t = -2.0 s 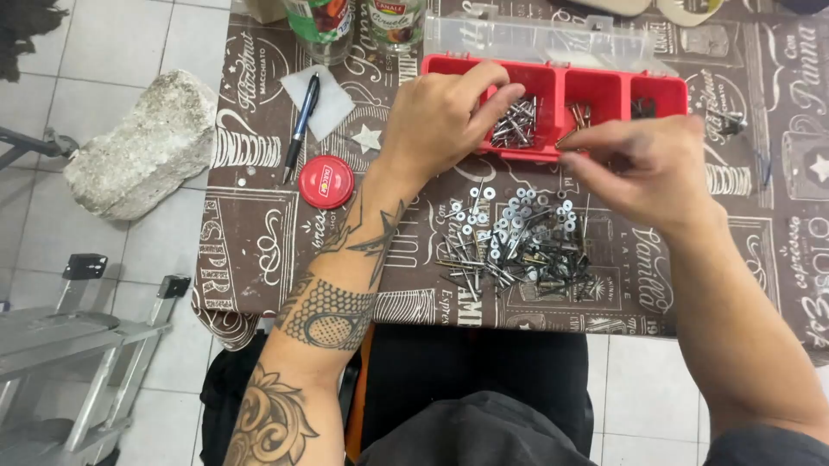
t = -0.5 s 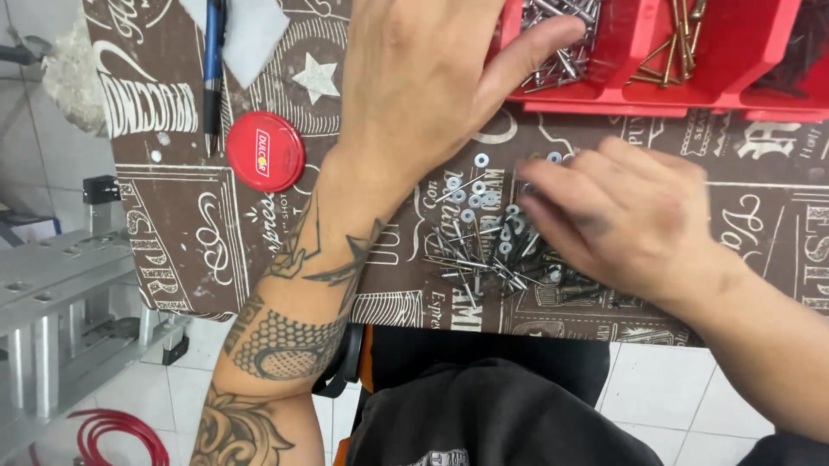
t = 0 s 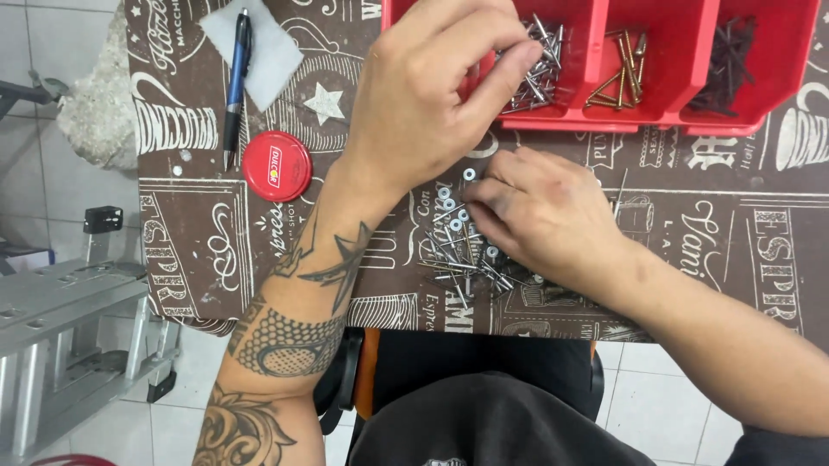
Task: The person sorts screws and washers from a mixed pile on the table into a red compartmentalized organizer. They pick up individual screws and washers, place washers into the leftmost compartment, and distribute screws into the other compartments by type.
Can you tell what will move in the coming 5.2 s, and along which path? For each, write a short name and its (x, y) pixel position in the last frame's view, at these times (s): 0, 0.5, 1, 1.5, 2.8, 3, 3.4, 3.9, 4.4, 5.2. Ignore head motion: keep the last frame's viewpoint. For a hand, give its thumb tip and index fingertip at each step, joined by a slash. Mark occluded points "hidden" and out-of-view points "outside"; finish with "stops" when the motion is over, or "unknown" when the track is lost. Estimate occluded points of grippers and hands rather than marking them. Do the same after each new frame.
small silver washer: hidden (558, 129) hidden hidden (460, 57) (460, 57) (460, 57) hidden hidden hidden
small silver washer: hidden hidden hidden (525, 179) (451, 68) (451, 68) (451, 68) hidden hidden hidden
small silver washer: hidden hidden hidden hidden (546, 152) (545, 148) (564, 145) (455, 74) hidden hidden
left hand: (532, 43)/(513, 61) (553, 128)/(516, 134) (534, 50)/(520, 29) (563, 130)/(533, 136) (457, 12)/(440, 22) (481, 38)/(440, 44) (558, 168)/(553, 152) (477, 51)/(471, 67) (451, 21)/(435, 47) (527, 75)/(515, 85)
right hand: (465, 199)/(473, 194) (568, 127)/(575, 124) (512, 209)/(503, 171) (526, 184)/(533, 172) (556, 154)/(554, 152) (553, 154)/(551, 150) (570, 138)/(573, 137) (533, 205)/(524, 176) (510, 234)/(487, 211) (512, 237)/(507, 230)

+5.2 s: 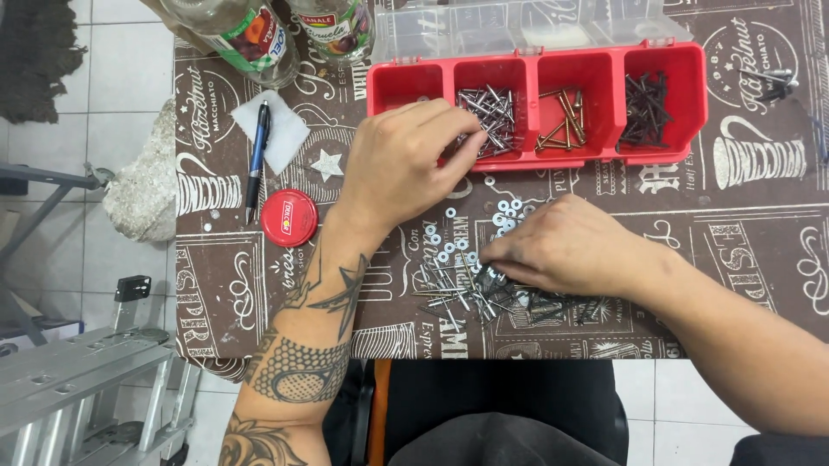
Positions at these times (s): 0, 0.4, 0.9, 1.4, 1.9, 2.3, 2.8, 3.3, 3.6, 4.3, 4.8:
black screw: hidden (521, 202) (519, 182) (527, 172) (526, 173) (525, 174) (524, 175) (523, 176) (523, 175) (529, 171) (529, 170)
left hand: (481, 130)/(473, 138) (509, 174)/(495, 177) (516, 190)/(516, 188) (508, 175)/(513, 172) (480, 123)/(488, 120) (503, 149)/(508, 157) (519, 177)/(527, 175) (520, 176)/(525, 177) stops
right hand: (494, 265)/(491, 260) (516, 213)/(508, 203) (529, 185)/(520, 175) (530, 181)/(525, 160) (537, 171)/(533, 143) (592, 121)/(593, 100) (530, 179)/(521, 165) (529, 179)/(520, 167) (528, 181)/(519, 166) (535, 176)/(531, 161) (535, 171)/(534, 155)

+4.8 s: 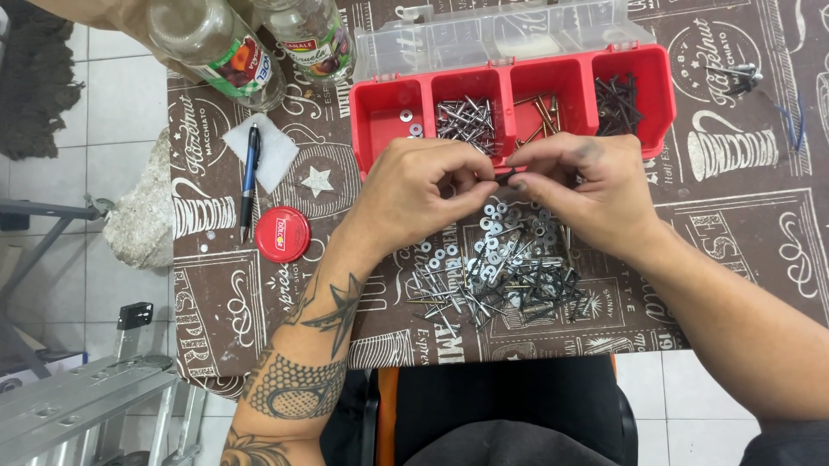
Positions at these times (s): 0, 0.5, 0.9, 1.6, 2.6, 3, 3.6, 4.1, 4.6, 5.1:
long silver screw: hidden hidden hidden hidden hidden (513, 166) (511, 161) (513, 151) (539, 152) (609, 117)
black screw: (505, 176) (506, 176) (507, 177) (539, 149) hidden hidden hidden hidden hidden hidden
left hand: (492, 185)/(496, 183) (494, 187)/(496, 183) (494, 185)/(495, 183) (495, 188)/(498, 190) (508, 211)/(499, 200) (502, 174)/(496, 163) (503, 165)/(501, 157) (492, 157)/(491, 147) (498, 170)/(499, 162) (500, 173)/(502, 167)
right hand: (512, 176)/(509, 161) (510, 175)/(508, 163) (508, 178)/(506, 171) (550, 139)/(555, 144) (523, 174)/(521, 149) (523, 170)/(516, 154) (524, 168)/(528, 158) (539, 158)/(532, 153) (559, 142)/(555, 139) (620, 97)/(616, 97)

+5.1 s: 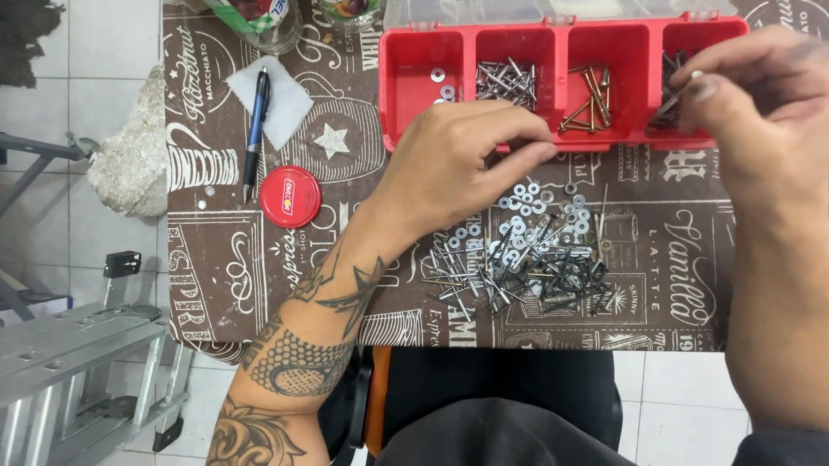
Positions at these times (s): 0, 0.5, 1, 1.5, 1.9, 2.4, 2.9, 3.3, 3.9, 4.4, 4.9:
long silver screw: (677, 97) (679, 95) (680, 92) (564, 154) (554, 151) (580, 128) (666, 76) (676, 63) stops
left hand: (550, 152)/(552, 144) (525, 104)/(516, 117) (530, 111)/(519, 124) (546, 162)/(552, 147) (537, 152)/(535, 144) (542, 154)/(529, 151) (520, 242)/(515, 211) (535, 277)/(560, 222) (532, 225)/(534, 225) (550, 193)/(548, 184) (502, 182)/(512, 193)
right hand: (691, 74)/(683, 74) (711, 48)/(698, 52) (691, 78)/(678, 69) (595, 160)/(579, 161) (584, 163)/(571, 162) (611, 136)/(612, 122) (686, 58)/(681, 47) (561, 154)/(564, 136) (558, 158)/(556, 139) (564, 153)/(567, 134) (581, 151)/(566, 136)

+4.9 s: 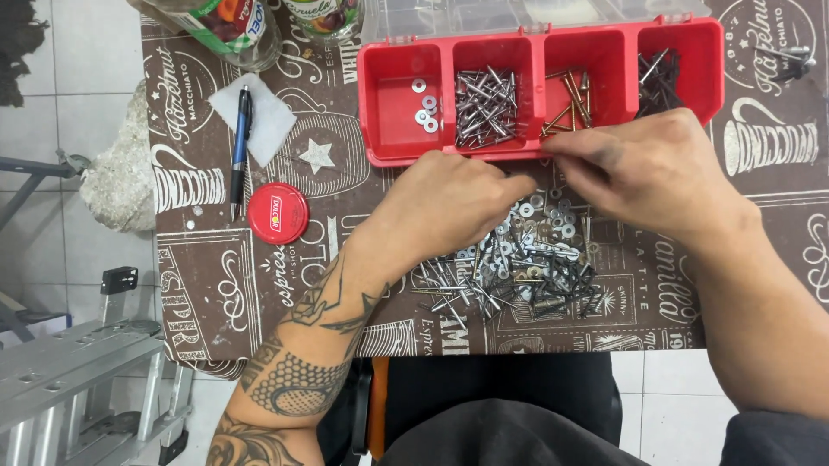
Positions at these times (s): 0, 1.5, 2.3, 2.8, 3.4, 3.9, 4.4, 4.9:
left hand: (489, 189)/(499, 199) (539, 168)/(540, 156) (528, 279)/(534, 235) (531, 226)/(532, 215) (519, 155)/(516, 157) (520, 158)/(520, 156) stops
right hand: (566, 155)/(550, 142) (544, 182)/(555, 162) (691, 48)/(704, 82) (594, 112)/(605, 99) (528, 237)/(530, 207) (521, 235)/(548, 228) (512, 215)/(510, 197) (512, 219)/(501, 211)

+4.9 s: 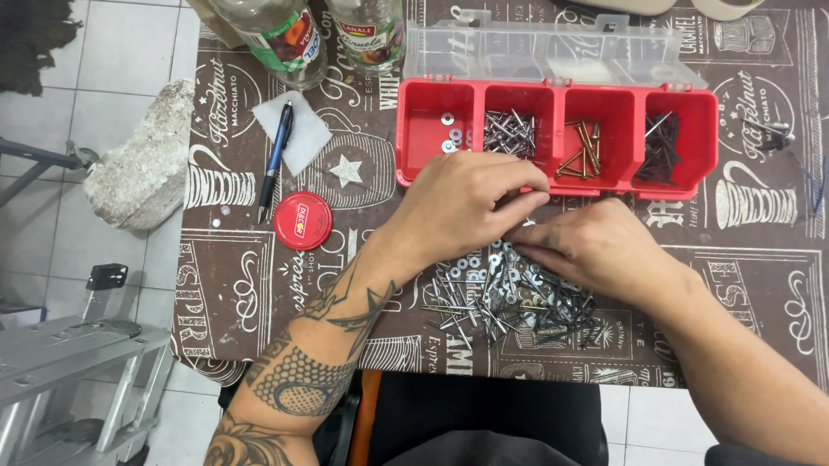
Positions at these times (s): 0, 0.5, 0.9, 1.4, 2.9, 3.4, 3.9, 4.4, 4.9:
left hand: (540, 196)/(542, 194) (542, 203)/(548, 196) (551, 211)/(558, 200) (539, 186)/(553, 177) (550, 213)/(553, 201) (448, 108)/(450, 112) (494, 131)/(488, 137) (496, 130)/(493, 134) (536, 171)/(521, 170)
right hand: (523, 248)/(513, 240) (523, 249)/(542, 245) (546, 225)/(548, 217) (554, 206)/(555, 203) (553, 201)/(559, 197) (522, 246)/(537, 246) (478, 274)/(432, 269) (480, 280)/(476, 271) (540, 249)/(515, 231)

